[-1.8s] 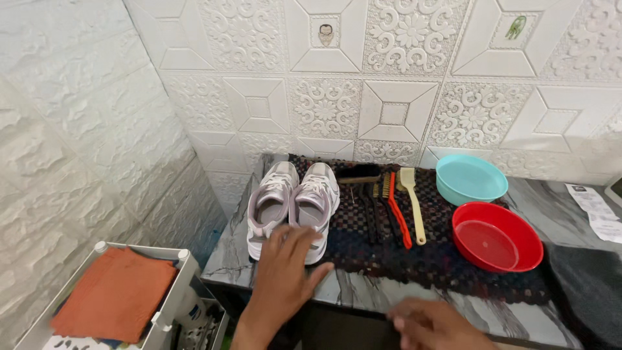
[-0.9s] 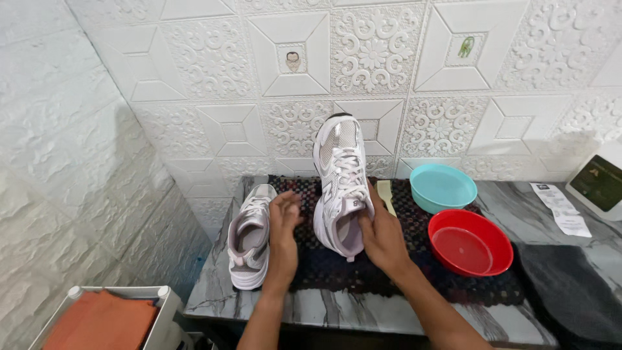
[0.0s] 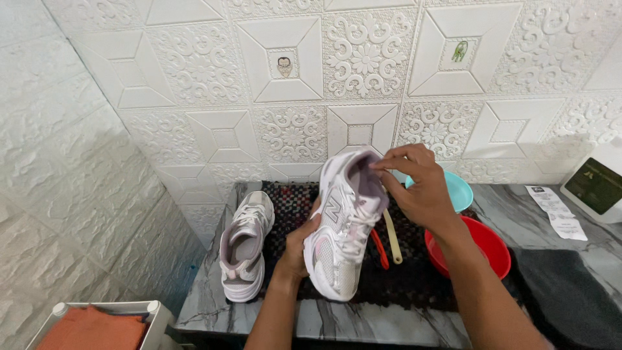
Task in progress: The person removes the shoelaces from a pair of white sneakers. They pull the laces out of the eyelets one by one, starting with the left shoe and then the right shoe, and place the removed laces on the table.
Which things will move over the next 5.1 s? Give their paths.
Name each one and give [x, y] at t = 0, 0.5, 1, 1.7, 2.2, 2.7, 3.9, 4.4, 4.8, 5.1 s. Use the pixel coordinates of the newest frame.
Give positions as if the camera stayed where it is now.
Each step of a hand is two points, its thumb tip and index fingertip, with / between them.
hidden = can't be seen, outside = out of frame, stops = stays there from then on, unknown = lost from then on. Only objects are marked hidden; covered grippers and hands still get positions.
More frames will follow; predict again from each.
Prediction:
white and lilac sneaker: [345, 222] [323, 244] [323, 262] stops
white shoelace: [356, 229] [333, 248] [318, 250] [319, 247] [320, 249] [324, 246] [328, 243] [326, 248] [327, 245] [330, 236]
left hand: [322, 215]/[329, 194] [303, 252]/[293, 229] [303, 259]/[305, 232] [318, 251]/[321, 244] [319, 253]/[321, 246] [324, 249]/[326, 244] [328, 252]/[328, 247] [322, 254]/[326, 248] [327, 254]/[327, 251] [324, 255]/[320, 255]
right hand: [381, 174]/[374, 172] [341, 241]/[343, 238] [333, 245]/[323, 237] [325, 245]/[327, 246] [329, 246]/[327, 242] [336, 239]/[329, 235] [334, 247]/[332, 245] [334, 249]/[337, 249] [348, 239]/[348, 239] [364, 226]/[362, 221]

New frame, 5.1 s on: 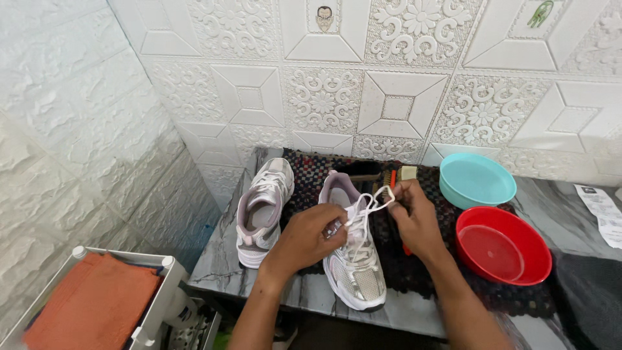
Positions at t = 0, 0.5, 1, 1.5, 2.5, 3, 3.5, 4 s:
white shoelace: [363, 214] [352, 221] [356, 210] [360, 210] [333, 211] [321, 214] [347, 224] [354, 232]
left hand: [350, 233]/[346, 231] [349, 239]/[355, 208] [350, 226]/[350, 203] [326, 214]/[311, 187] [287, 193]/[290, 185] [254, 188]/[254, 178] [331, 223]/[344, 203] [327, 223]/[328, 222]
right hand: [394, 207]/[393, 201] [355, 237]/[356, 227] [362, 226]/[369, 225] [387, 207]/[403, 197] [360, 231]/[356, 226] [360, 224]/[354, 221] [349, 236]/[347, 231] [372, 239]/[379, 248]

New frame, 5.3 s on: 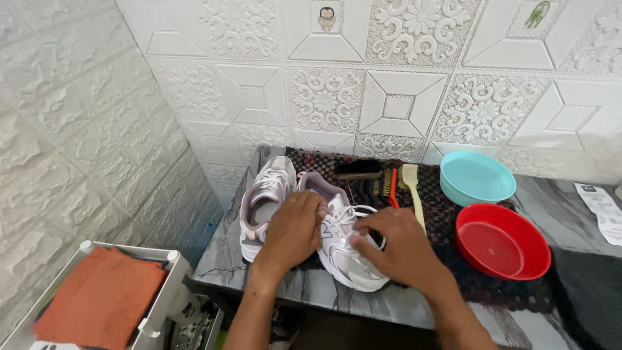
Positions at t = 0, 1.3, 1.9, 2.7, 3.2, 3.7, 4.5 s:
white and lilac sneaker: [340, 233] [361, 166] [357, 179] [355, 183] [355, 181] [354, 181] [349, 191]
white shoelace: [346, 224] [357, 164] [361, 183] [360, 188] [362, 184] [356, 182] [362, 182]
left hand: [319, 218]/[323, 219] [337, 182]/[337, 180] [311, 191]/[316, 197] [357, 170]/[334, 154] [355, 177]/[331, 153] [351, 181]/[334, 155] [347, 191]/[325, 160]
right hand: [352, 246]/[355, 235] [388, 173]/[380, 179] [420, 194]/[405, 194] [366, 206]/[364, 197] [373, 200]/[375, 195] [362, 192]/[362, 190] [367, 195]/[369, 198]

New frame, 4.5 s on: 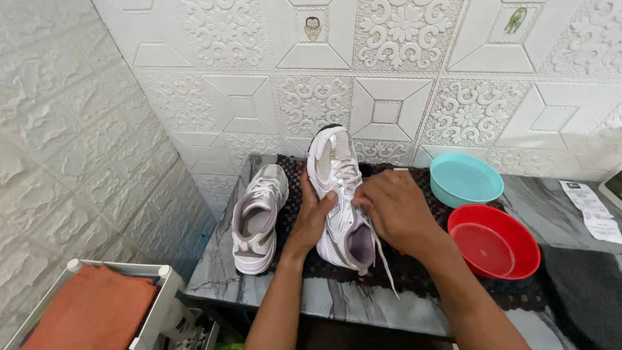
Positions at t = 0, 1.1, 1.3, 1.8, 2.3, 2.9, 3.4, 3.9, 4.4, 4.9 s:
white shoelace: [351, 190] [370, 196] [374, 203] [351, 203] [350, 206] [361, 205] [363, 221] [338, 206] [335, 206] [329, 206]
left hand: [336, 199]/[314, 168] [342, 211]/[317, 177] [339, 210]/[314, 176] [319, 200]/[303, 166] [315, 202]/[296, 167] [313, 205]/[297, 165] [314, 204]/[297, 166] [318, 207]/[300, 166] [313, 199]/[304, 167] [310, 199]/[302, 166]
right hand: [356, 202]/[358, 205] [436, 145]/[433, 151] [410, 155]/[415, 165] [366, 205]/[357, 202] [362, 216]/[364, 214] [384, 185]/[375, 184] [393, 214]/[362, 208] [361, 207]/[339, 200] [341, 203]/[338, 206] [331, 219]/[332, 209]

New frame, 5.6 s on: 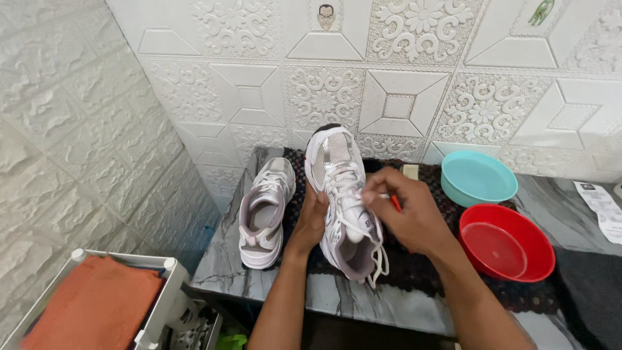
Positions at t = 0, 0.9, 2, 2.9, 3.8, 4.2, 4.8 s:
white shoelace: [352, 199] [342, 207] [349, 200] stops
left hand: [324, 193]/[313, 161] [323, 192]/[317, 161] [322, 195]/[319, 164] [319, 192]/[318, 166] [322, 198]/[340, 208] [307, 186]/[331, 181] [308, 184]/[334, 176]
right hand: [363, 204]/[365, 196] [347, 215]/[349, 217] [357, 202]/[359, 202] [356, 208]/[353, 195] [337, 256]/[350, 264] [365, 212]/[359, 202] [362, 202]/[354, 197]

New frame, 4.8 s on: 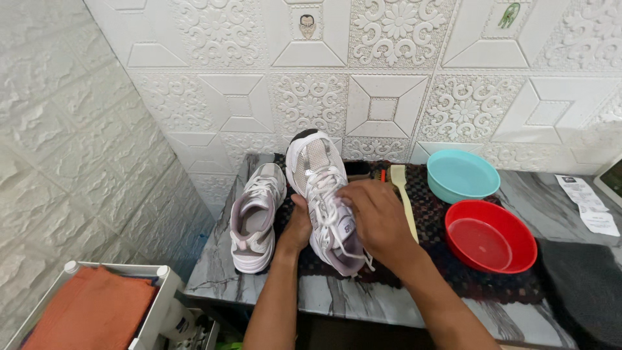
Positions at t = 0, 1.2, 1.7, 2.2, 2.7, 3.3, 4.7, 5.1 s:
white shoelace: [331, 198] [329, 202] [329, 201] [340, 198] [336, 201] [337, 204] [339, 196] [358, 186]
left hand: [295, 187]/[322, 179] [299, 189]/[324, 175] [297, 191]/[323, 176] [301, 190]/[317, 182] [302, 188]/[322, 178] [301, 185]/[335, 176] [314, 185]/[335, 181] [309, 184]/[325, 179]
right hand: [347, 202]/[339, 197] [334, 213]/[336, 209] [348, 205]/[342, 208] [364, 188]/[357, 189] [353, 199]/[353, 204] [348, 211]/[356, 208] [354, 197]/[349, 188] [434, 143]/[434, 144]

